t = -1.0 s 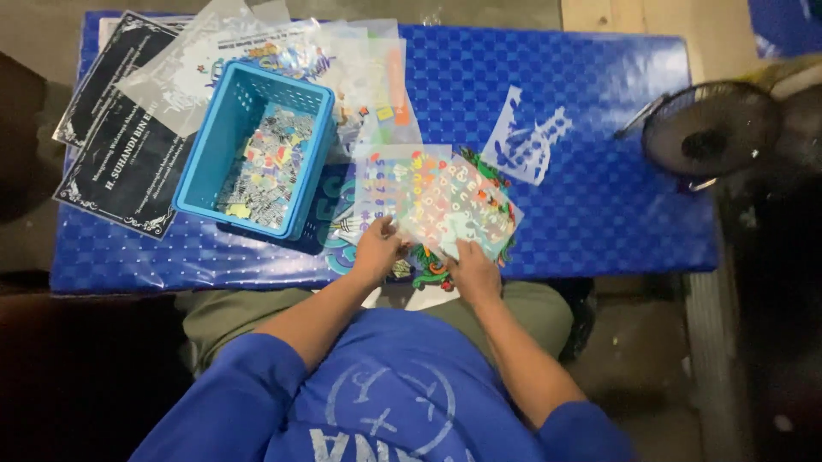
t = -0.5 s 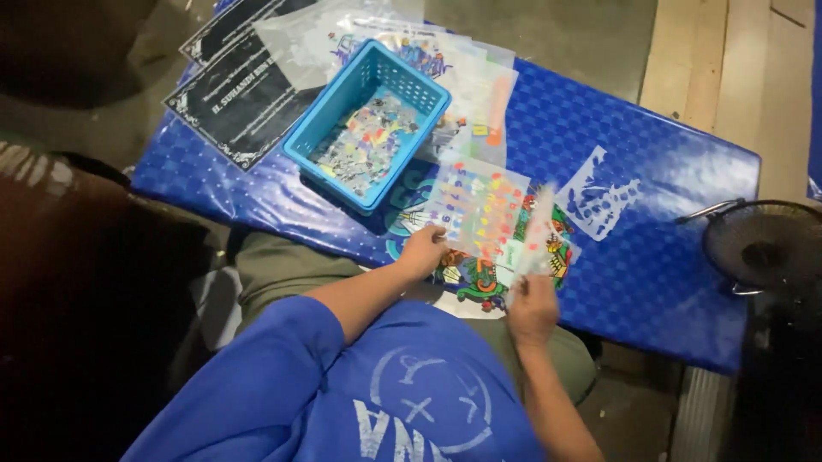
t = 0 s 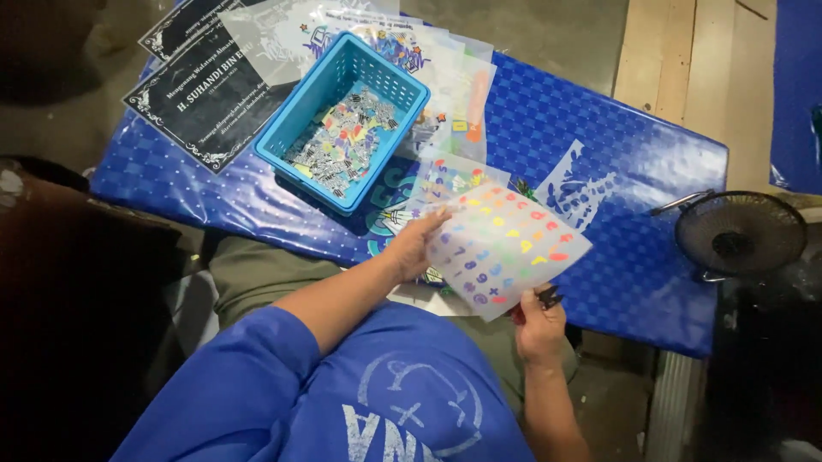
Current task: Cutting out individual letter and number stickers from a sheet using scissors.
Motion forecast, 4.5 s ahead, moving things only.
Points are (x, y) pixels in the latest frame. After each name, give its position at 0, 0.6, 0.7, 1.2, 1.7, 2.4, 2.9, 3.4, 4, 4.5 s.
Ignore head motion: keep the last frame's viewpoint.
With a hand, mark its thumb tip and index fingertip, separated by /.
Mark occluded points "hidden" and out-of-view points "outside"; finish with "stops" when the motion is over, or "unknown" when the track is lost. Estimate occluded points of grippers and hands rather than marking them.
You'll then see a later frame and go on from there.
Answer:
translucent alphabet sticker sheet: (505, 249) (453, 239) (451, 239) (456, 238) (479, 238) (486, 248) (510, 249) (498, 240) (483, 222) (494, 231)
red-handled scissors: (539, 302) (507, 300) (509, 298) (499, 290) (496, 294) (510, 277) (560, 285) (544, 293) (496, 288) (459, 286)
left hand: (451, 210)/(459, 211) (411, 207)/(409, 219) (405, 201)/(405, 217) (430, 230)/(427, 236) (447, 240)/(454, 238) (451, 248)/(451, 250) (467, 233)/(471, 225) (461, 220)/(460, 224) (463, 218)/(463, 228) (463, 229)/(466, 234)
right hand: (525, 292)/(522, 289) (506, 283)/(500, 272) (509, 282)/(501, 273) (486, 286)/(478, 278) (489, 282)/(483, 273) (499, 263)/(503, 254) (548, 274)/(547, 273) (543, 280)/(541, 267) (506, 266)/(479, 262) (467, 272)/(445, 271)

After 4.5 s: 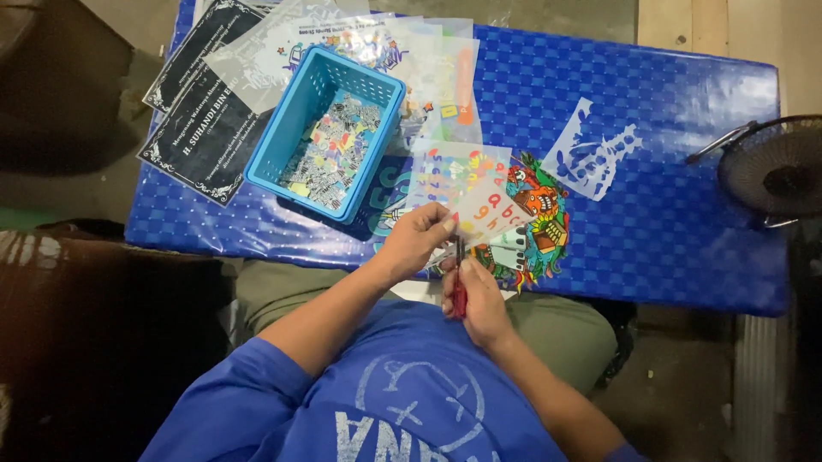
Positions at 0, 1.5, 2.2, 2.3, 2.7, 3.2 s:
red-handled scissors: (459, 280) (458, 262) (459, 273) (459, 273) (461, 257) (461, 257)
left hand: (448, 222)/(454, 226) (456, 242)/(453, 244) (452, 234)/(453, 239) (453, 232)/(453, 238) (454, 231)/(450, 240) (452, 233)/(447, 243)
right hand: (465, 263)/(443, 266) (459, 252)/(451, 279) (466, 258)/(448, 287) (467, 258)/(446, 276) stops

